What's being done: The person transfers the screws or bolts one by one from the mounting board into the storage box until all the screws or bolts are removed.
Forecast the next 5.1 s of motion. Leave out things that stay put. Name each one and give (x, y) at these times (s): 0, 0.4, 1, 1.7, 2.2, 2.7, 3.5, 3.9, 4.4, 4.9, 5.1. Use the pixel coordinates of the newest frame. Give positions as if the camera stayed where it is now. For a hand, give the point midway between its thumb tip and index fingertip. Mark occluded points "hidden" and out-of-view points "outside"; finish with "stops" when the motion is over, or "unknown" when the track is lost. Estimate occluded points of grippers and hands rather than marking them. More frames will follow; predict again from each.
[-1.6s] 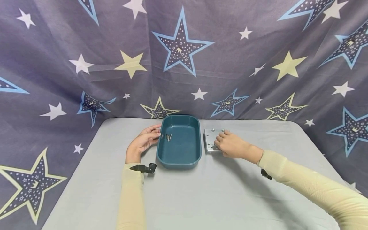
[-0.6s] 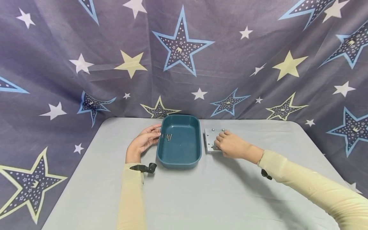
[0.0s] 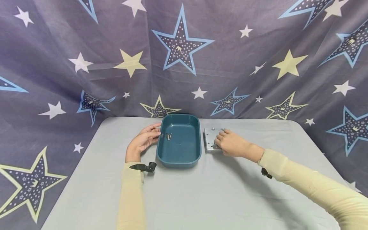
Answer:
slim silver screw: hidden hidden hidden hidden hidden hidden (212, 136) (201, 132) (187, 127) (180, 123) (178, 123)
right hand: (217, 145) (217, 145) (216, 144) (216, 144) (214, 144) (214, 145) (208, 136) (197, 128) (184, 124) (175, 119) (172, 119)

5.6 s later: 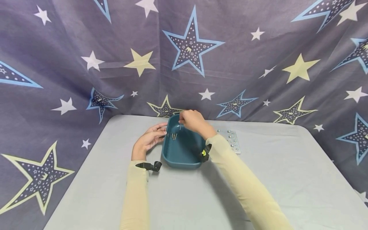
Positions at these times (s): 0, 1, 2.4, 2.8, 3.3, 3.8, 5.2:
slim silver screw: (181, 127) (179, 136) stops
right hand: (176, 122) (175, 133) (174, 133) (174, 130) (174, 130) (173, 131) (204, 127)

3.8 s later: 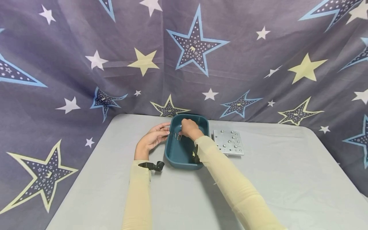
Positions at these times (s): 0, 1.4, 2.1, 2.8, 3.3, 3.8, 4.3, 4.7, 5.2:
right hand: (176, 130) (208, 127) (220, 136) (221, 139) (221, 139) (222, 139) stops

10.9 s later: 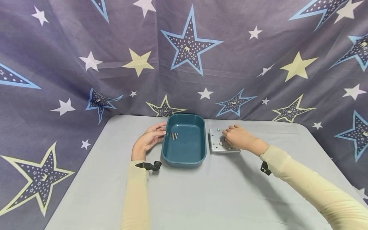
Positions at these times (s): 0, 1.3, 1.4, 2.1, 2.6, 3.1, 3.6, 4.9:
silver hex bolt: hidden (224, 138) (224, 138) (226, 137) (224, 131) (214, 124) (198, 118) (185, 127)
right hand: (222, 138) (221, 139) (221, 139) (223, 136) (219, 130) (209, 125) (194, 119) (184, 122)

